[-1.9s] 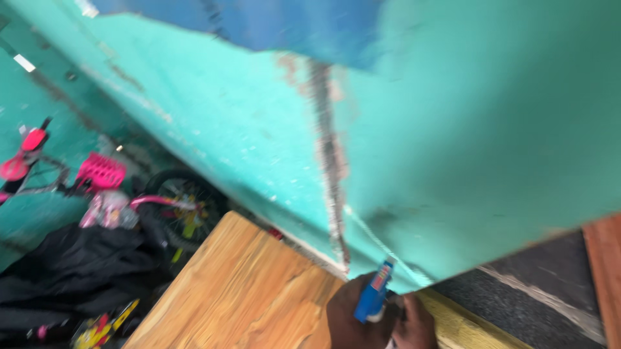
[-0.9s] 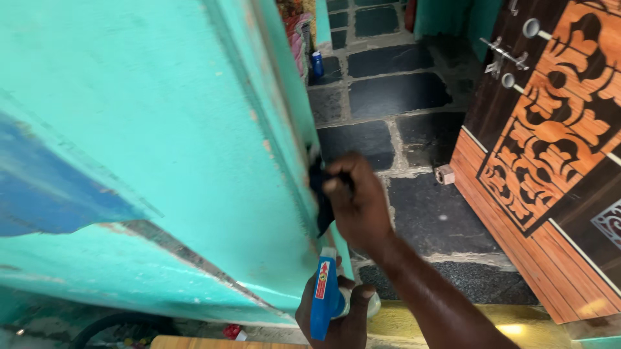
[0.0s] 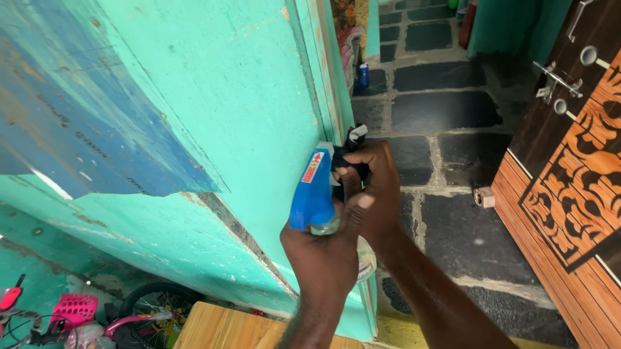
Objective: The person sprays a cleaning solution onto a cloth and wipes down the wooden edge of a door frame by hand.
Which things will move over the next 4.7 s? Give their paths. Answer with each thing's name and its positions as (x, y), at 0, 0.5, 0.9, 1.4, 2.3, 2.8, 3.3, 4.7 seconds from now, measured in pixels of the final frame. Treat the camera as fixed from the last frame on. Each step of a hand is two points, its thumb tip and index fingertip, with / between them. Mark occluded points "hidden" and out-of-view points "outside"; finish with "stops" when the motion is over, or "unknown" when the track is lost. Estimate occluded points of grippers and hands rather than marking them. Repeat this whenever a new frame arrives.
clear spray bottle with blue trigger head: (328, 221) (322, 197) (307, 185) (273, 148) outside outside outside outside
dark cleaning cloth: (349, 165) (319, 50) (317, 46) (311, 47) (352, 61) hidden outside outside
left hand: (368, 197)/(346, 210) (345, 122)/(314, 115) (331, 81)/(302, 81) outside/(280, 6) unknown
right hand: (342, 163)/(349, 160) (309, 49)/(321, 44) (310, 47)/(325, 41) (315, 45)/(327, 41) (321, 77)/(351, 50) unknown

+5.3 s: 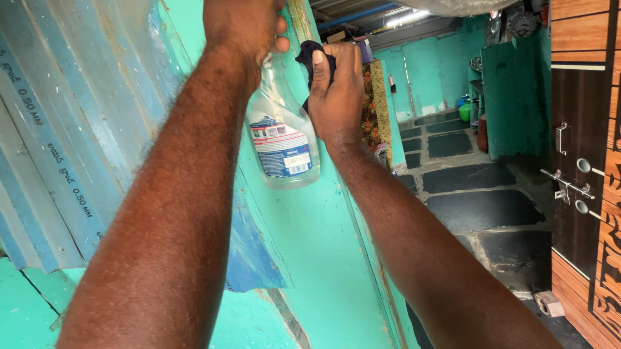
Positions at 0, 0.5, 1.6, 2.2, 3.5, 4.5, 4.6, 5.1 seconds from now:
clear spray bottle with blue trigger head: (278, 116) (278, 101) (287, 100) (284, 98) (290, 104) stops
dark cleaning cloth: (312, 62) (317, 47) (305, 19) (317, 40) outside outside outside outside
right hand: (317, 54)/(325, 54) (325, 40)/(337, 29) outside outside outside outside stops

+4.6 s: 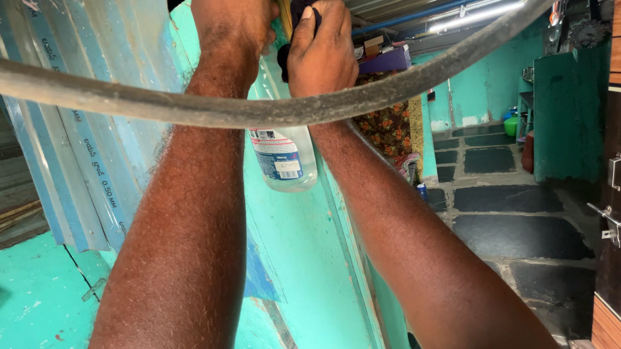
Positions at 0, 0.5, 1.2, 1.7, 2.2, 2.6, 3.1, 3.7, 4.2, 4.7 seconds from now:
clear spray bottle with blue trigger head: (278, 134) (279, 137) (277, 134) (280, 141) (263, 132) (277, 135) (296, 145) (272, 143) (271, 153) (274, 154)
dark cleaning cloth: (295, 29) (298, 26) (298, 23) (300, 10) (296, 19) (298, 4) (290, 4) (280, 5) (300, 63) (292, 36)
left hand: outside/(267, 2) outside outside/(230, 13) (276, 2)/(237, 22) outside/(265, 18) (270, 13)/(269, 22) (276, 15)/(258, 41) (252, 36)/(257, 51) (248, 34)/(258, 44) (249, 38)/(259, 50)
right hand: (307, 13)/(322, 6) (309, 13)/(321, 10) (311, 12)/outside (306, 7)/(318, 7) (305, 10)/(317, 9) (305, 6)/(315, 7) (306, 11)/outside (280, 2)/outside (286, 25)/(292, 22) (277, 12)/(300, 11)

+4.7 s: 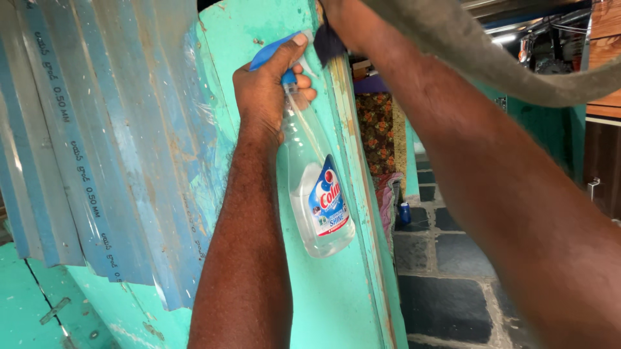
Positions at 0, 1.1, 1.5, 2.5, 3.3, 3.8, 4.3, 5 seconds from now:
clear spray bottle with blue trigger head: (310, 160) (325, 161) (331, 161) (348, 191) (341, 198) (344, 217) (360, 215) (379, 217)
dark cleaning cloth: (329, 41) (349, 137) (348, 97) (354, 117) (350, 118) (353, 115) (354, 77) (356, 100)
left hand: (300, 38)/(300, 52) (303, 33)/(304, 40) (308, 33)/(307, 49) (353, 75)/(332, 78) (345, 55)/(318, 84) (344, 80)/(323, 95) (364, 77)/(334, 92) (380, 70)/(331, 71)
right hand: (319, 15)/(337, 17) (346, 104)/(353, 103) (347, 65)/(354, 65) (351, 114)/(370, 96) (354, 115)/(367, 109) (356, 106)/(365, 106) (355, 83)/(360, 63) (366, 106)/(360, 79)

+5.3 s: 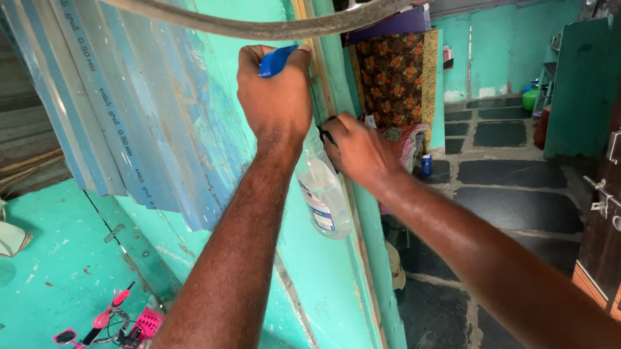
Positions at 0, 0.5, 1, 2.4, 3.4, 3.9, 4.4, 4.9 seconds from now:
clear spray bottle with blue trigger head: (315, 170) (306, 179) (314, 191) (309, 196) (326, 188) (316, 164) (316, 159) (315, 156)
dark cleaning cloth: (328, 134) (327, 146) (328, 124) (335, 103) (328, 64) (321, 114) (321, 58) (317, 72)
left hand: (303, 49)/(284, 61) (308, 63)/(282, 78) (313, 82)/(295, 100) (305, 90)/(280, 102) (322, 71)/(299, 85) (311, 51)/(287, 58) (313, 25)/(287, 39) (318, 29)/(294, 39)
right hand: (329, 132)/(328, 119) (326, 137)/(331, 126) (329, 114)/(336, 103) (330, 97)/(335, 84) (333, 75)/(330, 61) (335, 128)/(334, 98) (330, 66)/(329, 45) (337, 53)/(327, 38)

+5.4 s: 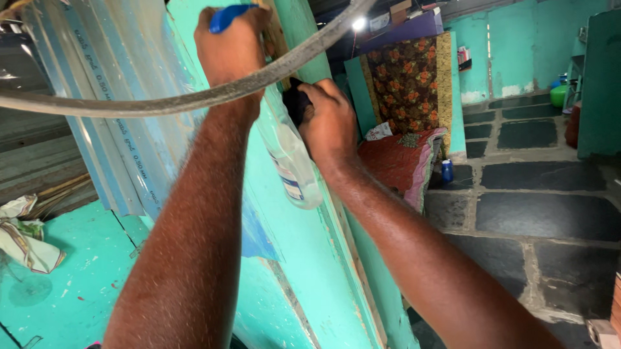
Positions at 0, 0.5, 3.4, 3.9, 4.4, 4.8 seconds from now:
clear spray bottle with blue trigger head: (283, 141) (276, 131) (260, 144) (274, 137) (277, 154) (277, 175)
dark cleaning cloth: (296, 101) (294, 103) hidden (279, 52) (283, 52) (297, 110)
left hand: (262, 11)/(248, 17) outside (247, 14)/(225, 19) (251, 13)/(232, 20) (262, 30)/(248, 33) (277, 61)/(265, 70)

